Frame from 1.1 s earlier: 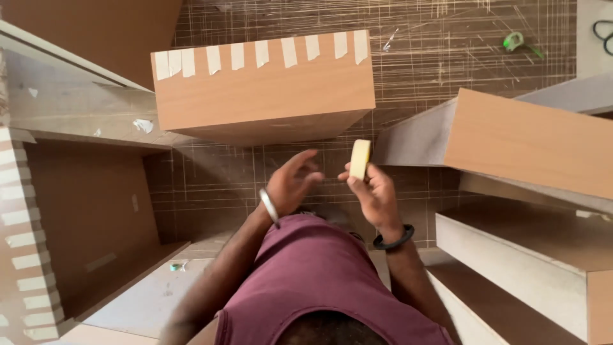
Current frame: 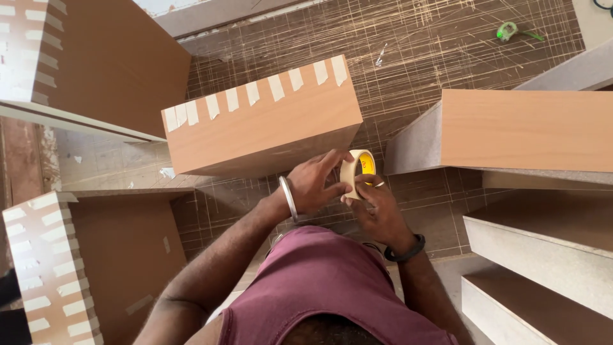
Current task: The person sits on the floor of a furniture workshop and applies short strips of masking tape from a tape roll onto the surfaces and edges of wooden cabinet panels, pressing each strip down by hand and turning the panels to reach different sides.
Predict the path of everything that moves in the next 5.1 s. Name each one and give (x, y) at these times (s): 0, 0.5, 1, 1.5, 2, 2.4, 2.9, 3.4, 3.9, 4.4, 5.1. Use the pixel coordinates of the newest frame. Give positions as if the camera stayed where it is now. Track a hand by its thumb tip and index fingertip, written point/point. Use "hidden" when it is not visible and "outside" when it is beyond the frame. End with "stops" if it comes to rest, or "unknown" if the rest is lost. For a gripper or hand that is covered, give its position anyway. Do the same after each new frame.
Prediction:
masking tape roll with yellow core: (358, 173) (354, 178) (355, 173) (348, 184) (346, 166) (335, 166) (324, 187) (329, 158) (326, 163) (326, 175) (325, 176)
left hand: (351, 189)/(347, 152) (346, 205)/(338, 148) (348, 202)/(345, 178) (340, 168)/(339, 164) (343, 110)/(339, 105) (351, 148)/(349, 106) (345, 145)/(345, 98) (323, 149)/(320, 146) (331, 109)/(326, 85) (344, 150)/(343, 110) (324, 179)/(321, 147)
right hand: (349, 200)/(347, 190) (347, 207)/(341, 197) (352, 206)/(348, 196) (343, 208)/(339, 199) (349, 155)/(339, 172) (343, 147)/(334, 165) (338, 173)/(331, 172) (324, 170)/(318, 161) (335, 145)/(327, 163) (340, 146)/(333, 155) (317, 190)/(315, 177)

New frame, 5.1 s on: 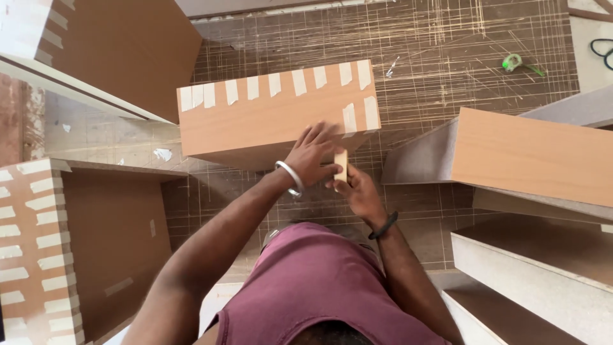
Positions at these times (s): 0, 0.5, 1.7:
masking tape roll with yellow core: (341, 166) (325, 167) (318, 150)
left hand: (340, 169)/(338, 136) (333, 113)/(329, 105) (320, 144)/(317, 132)
right hand: (334, 180)/(330, 167) (331, 150)/(324, 171) (313, 157)/(308, 142)

